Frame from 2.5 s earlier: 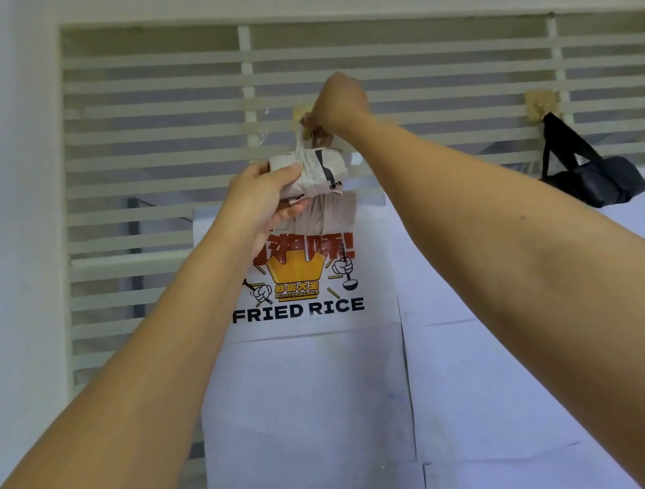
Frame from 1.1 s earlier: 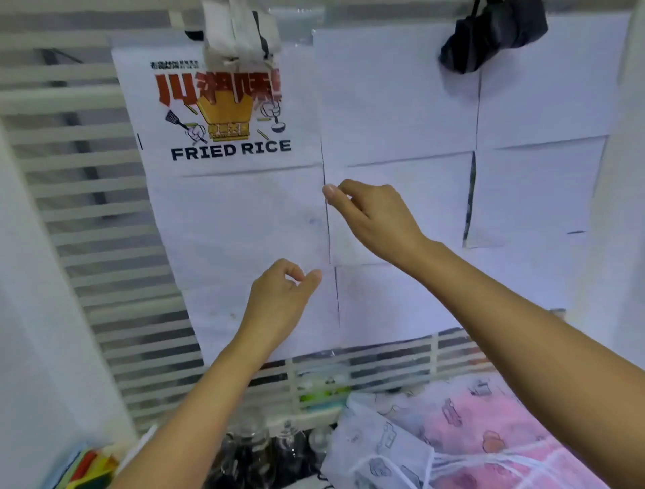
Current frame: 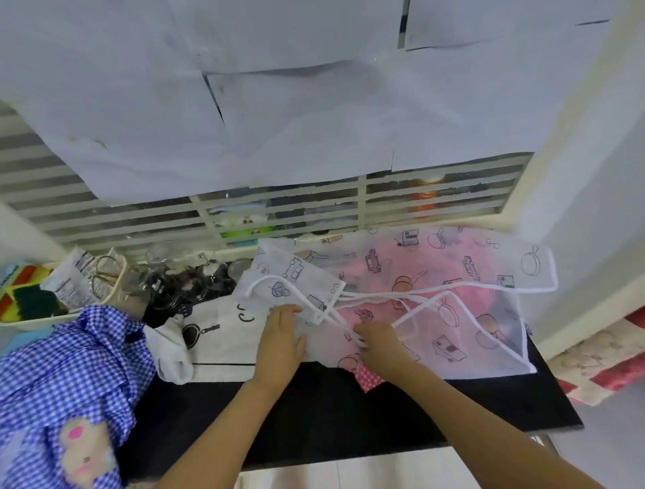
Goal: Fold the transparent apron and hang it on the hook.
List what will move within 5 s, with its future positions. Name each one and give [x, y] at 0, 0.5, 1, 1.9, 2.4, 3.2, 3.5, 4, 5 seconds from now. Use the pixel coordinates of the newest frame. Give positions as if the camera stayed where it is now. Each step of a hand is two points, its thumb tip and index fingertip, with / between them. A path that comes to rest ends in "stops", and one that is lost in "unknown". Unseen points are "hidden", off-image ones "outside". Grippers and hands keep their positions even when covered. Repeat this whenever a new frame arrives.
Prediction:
transparent printed apron: [403, 297] [465, 370] hidden outside outside [378, 314] [375, 299] [370, 334] [354, 377]
left hand: [302, 337]/[300, 311] [337, 263]/[349, 272] outside outside [47, 427]/[85, 406] [314, 192]/[322, 203] [297, 216]/[299, 215] [327, 350]/[307, 342] [240, 392]/[234, 394]
right hand: [363, 342]/[357, 344] [484, 376]/[499, 353] outside outside outside [408, 270]/[408, 271] [394, 231]/[383, 219] [368, 232]/[373, 226] [348, 359]/[342, 321]

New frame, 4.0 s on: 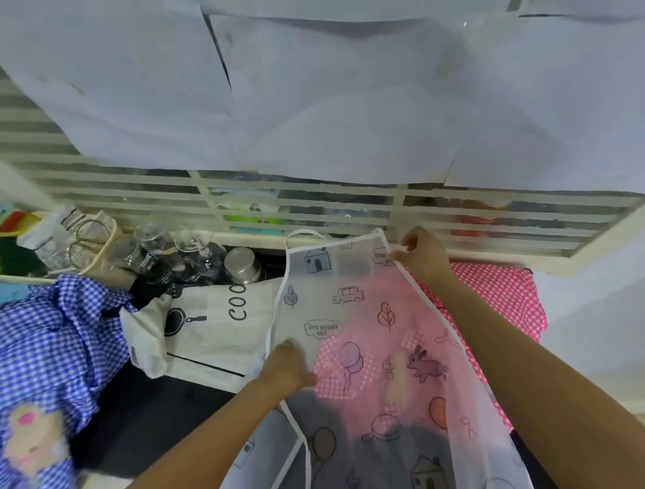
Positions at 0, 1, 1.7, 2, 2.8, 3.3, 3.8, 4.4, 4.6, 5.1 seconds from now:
transparent printed apron: [368, 383] [339, 421] [315, 440] [318, 436] [321, 436] [337, 442] [325, 447] [319, 456] [312, 456] [302, 475]
left hand: [315, 379]/[296, 361] [207, 410]/[202, 406] [164, 377]/[115, 407] [160, 396]/[165, 372] [315, 446]/[274, 385] [292, 459]/[264, 378] [292, 456]/[267, 376] outside outside outside
right hand: [394, 253]/[401, 247] [337, 396]/[340, 348] [332, 476]/[333, 394] [335, 459]/[344, 380] [463, 453]/[455, 422] [568, 487]/[597, 486] outside/[522, 459] outside/[370, 467] outside/[364, 462] outside/[366, 456]

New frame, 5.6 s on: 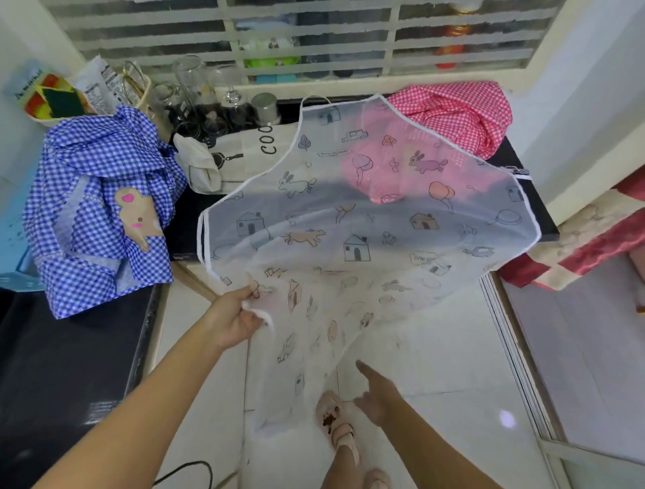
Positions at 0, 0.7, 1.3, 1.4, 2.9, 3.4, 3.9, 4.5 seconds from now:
transparent printed apron: [353, 242] [346, 272] [353, 320] [356, 324] [407, 334] [420, 338] [439, 345] [366, 212]
left hand: [255, 286]/[270, 289] [234, 321]/[231, 321] [301, 417]/outside [302, 413]/[317, 468] [214, 418]/[220, 384] unknown
right hand: [341, 368]/[351, 354] [325, 396]/[321, 397] [334, 409]/[321, 405] [329, 413]/[319, 417] [560, 422]/[565, 443] unknown

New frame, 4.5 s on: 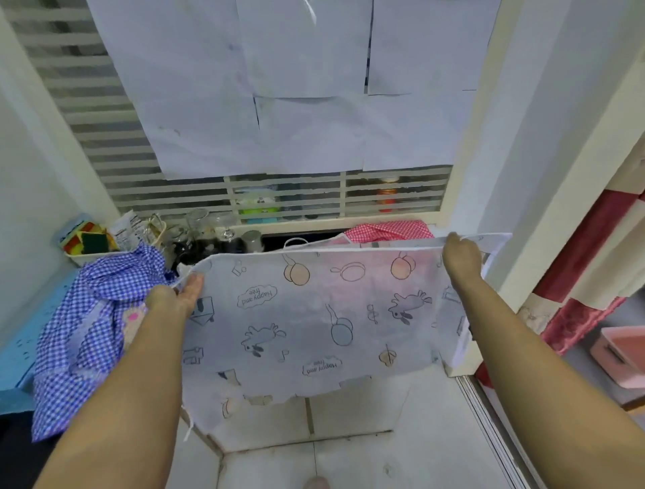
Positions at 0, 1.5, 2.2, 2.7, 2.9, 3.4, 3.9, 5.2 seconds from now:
transparent printed apron: [322, 318] [320, 289] [322, 298] [347, 295] [344, 299] [347, 308] [351, 300] [340, 293]
left hand: [161, 289]/[175, 290] [379, 353]/[359, 306] [340, 367]/[337, 326] [359, 372]/[342, 329] [356, 347]/[339, 328] [328, 352]/[307, 319] [316, 316]/[296, 295] [296, 266]/[276, 260]
right hand: [456, 233]/[444, 248] [419, 293]/[421, 294] [429, 301]/[429, 302] [493, 322]/[493, 318] [481, 335]/[495, 334] [491, 312]/[497, 308] [372, 310]/[370, 291] [337, 240]/[336, 242]

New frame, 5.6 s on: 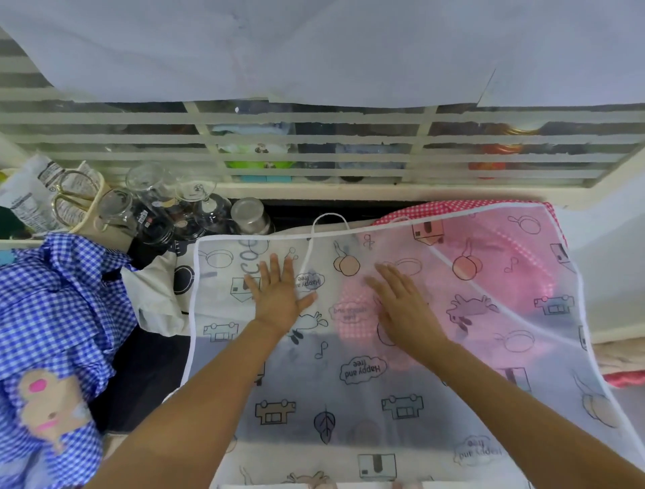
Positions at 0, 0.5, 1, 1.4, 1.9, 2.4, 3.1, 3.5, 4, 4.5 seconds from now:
transparent printed apron: [388, 348] [388, 355] [392, 361] [405, 378] [302, 359] [291, 368] [274, 386] [294, 394] [318, 403] [320, 398]
left hand: [314, 291]/[286, 256] [415, 423]/[381, 362] [436, 462]/[382, 365] [435, 453]/[401, 369] [258, 346]/[260, 352] [210, 356]/[215, 351] [200, 348]/[205, 342] [217, 323]/[200, 326] [366, 275]/[334, 282] [396, 269]/[373, 263]
right hand: [381, 304]/[369, 279] [458, 395]/[454, 396] [589, 462]/[588, 464] [632, 453]/[636, 430] outside/[261, 428] outside [350, 437]/[356, 441] [387, 439]/[394, 446] [394, 434]/[409, 452] [396, 429]/[416, 447]

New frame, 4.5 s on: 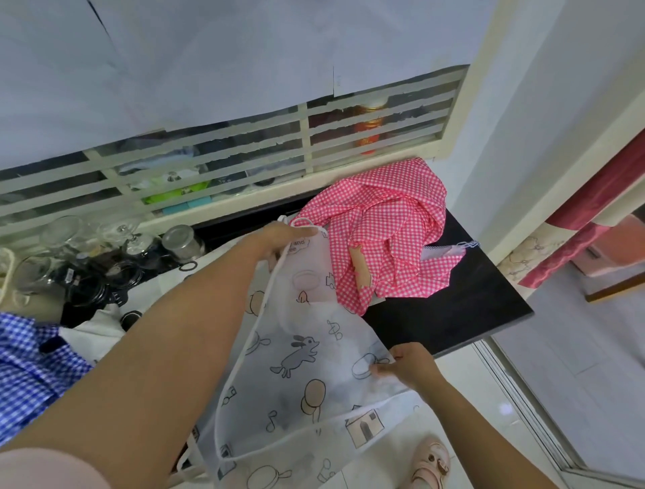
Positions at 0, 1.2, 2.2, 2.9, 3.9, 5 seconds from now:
transparent printed apron: [297, 368] [271, 359] [267, 366] [271, 364] [276, 372] [275, 375]
left hand: [320, 234]/[304, 241] [276, 392]/[253, 344] [187, 445]/[186, 401] [199, 468]/[226, 421] [216, 456]/[230, 413] [223, 460]/[231, 408]
right hand: [369, 366]/[387, 371] [339, 405]/[351, 376] [372, 456]/[334, 388] [413, 398]/[393, 354] [410, 435]/[413, 396] [427, 427]/[405, 389]

